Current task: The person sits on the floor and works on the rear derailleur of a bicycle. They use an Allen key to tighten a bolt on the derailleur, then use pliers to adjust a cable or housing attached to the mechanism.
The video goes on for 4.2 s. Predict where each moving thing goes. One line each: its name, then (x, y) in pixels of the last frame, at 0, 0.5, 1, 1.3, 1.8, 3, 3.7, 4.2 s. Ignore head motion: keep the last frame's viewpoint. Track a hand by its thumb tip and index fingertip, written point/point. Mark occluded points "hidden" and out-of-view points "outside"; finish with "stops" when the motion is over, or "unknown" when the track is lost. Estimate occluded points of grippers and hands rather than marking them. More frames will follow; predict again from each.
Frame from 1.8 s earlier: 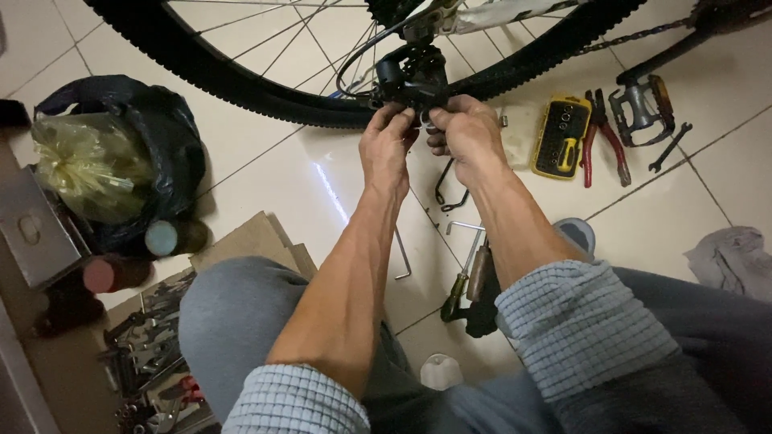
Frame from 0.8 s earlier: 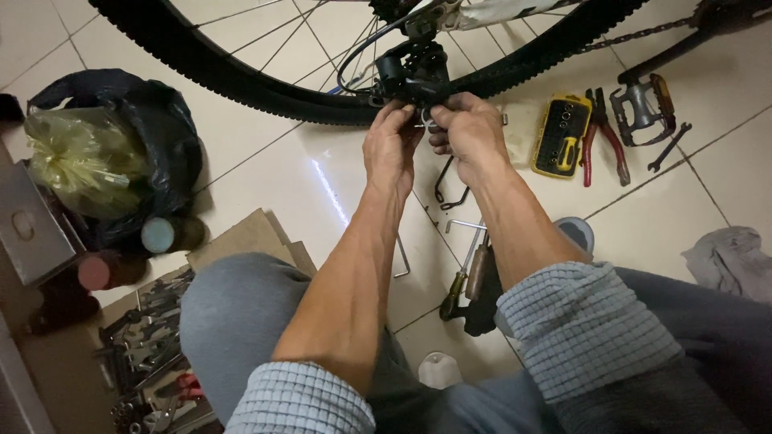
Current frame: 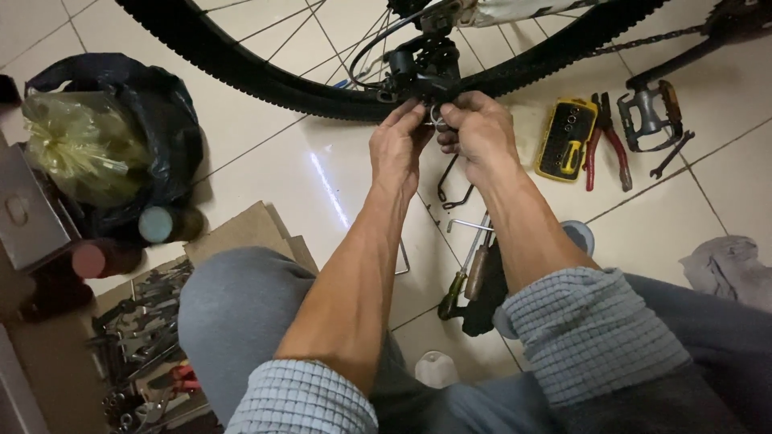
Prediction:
right hand: (444, 107)/(446, 101) (443, 107)/(450, 100) (444, 105)/(448, 100) (444, 107)/(446, 101) (444, 107)/(446, 102) (437, 106)/(442, 103) (424, 108)/(431, 104) (420, 119)/(434, 112)

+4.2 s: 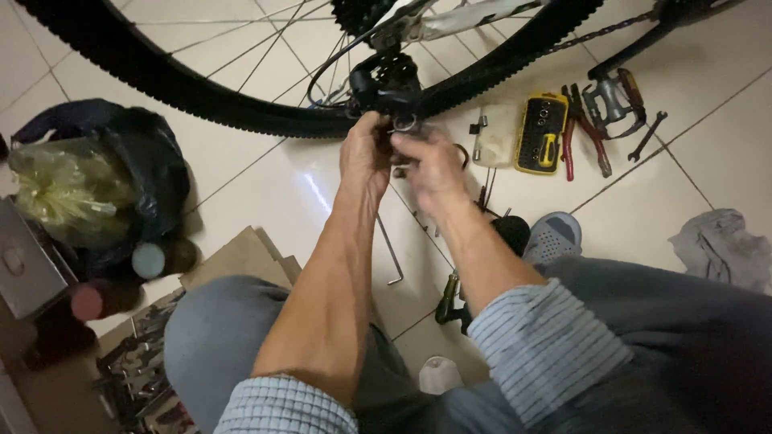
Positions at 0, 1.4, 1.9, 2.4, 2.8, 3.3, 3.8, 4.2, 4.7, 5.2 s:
left hand: (391, 118)/(386, 123) (379, 125)/(377, 129) (375, 123)/(369, 121) (379, 126)/(382, 124) (375, 125)/(381, 116) (379, 123)/(381, 117) (382, 125)/(381, 124) stops
right hand: (387, 133)/(402, 125) (380, 122)/(383, 125) (380, 124)/(385, 128) (385, 118)/(387, 122) (383, 116)/(390, 120) (386, 121)/(391, 123) (389, 121)/(390, 121) (391, 121)/(391, 121) (389, 119)/(386, 118) (387, 116)/(385, 115)

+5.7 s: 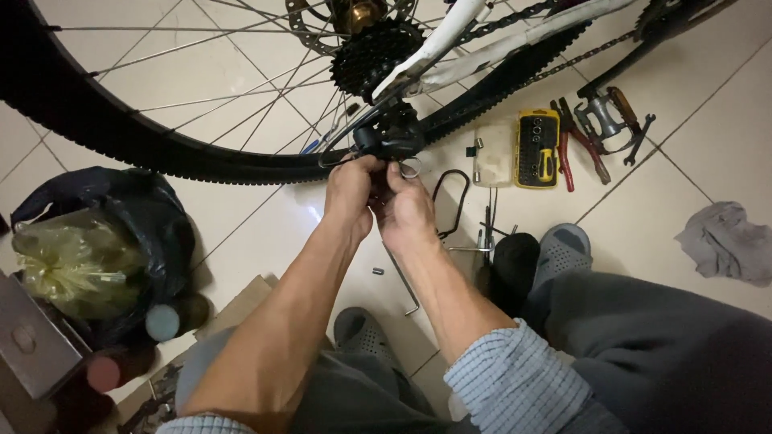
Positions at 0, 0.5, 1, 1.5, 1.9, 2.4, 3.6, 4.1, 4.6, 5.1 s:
left hand: (383, 165)/(381, 163) (389, 167)/(379, 163) (403, 163)/(393, 161) (401, 164)/(393, 159) (396, 163)/(392, 160) (387, 165)/(388, 161) stops
right hand: (390, 164)/(387, 162) (403, 162)/(406, 164) (414, 157)/(411, 157) (417, 159)/(415, 157) (408, 161)/(413, 162) (388, 160)/(399, 159) (393, 160)/(386, 158) (391, 162)/(387, 160) (389, 162)/(389, 158) (388, 162)/(394, 156)

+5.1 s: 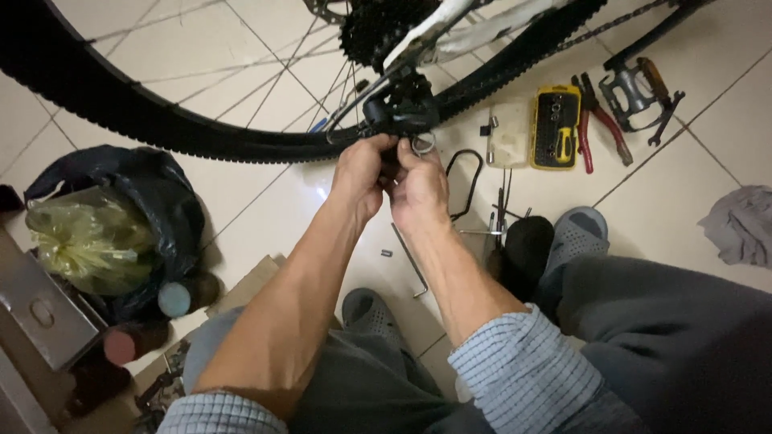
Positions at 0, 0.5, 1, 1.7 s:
right hand: (398, 137)/(405, 131) (405, 140)/(412, 141) (426, 137)/(430, 131) (431, 144)/(443, 136)

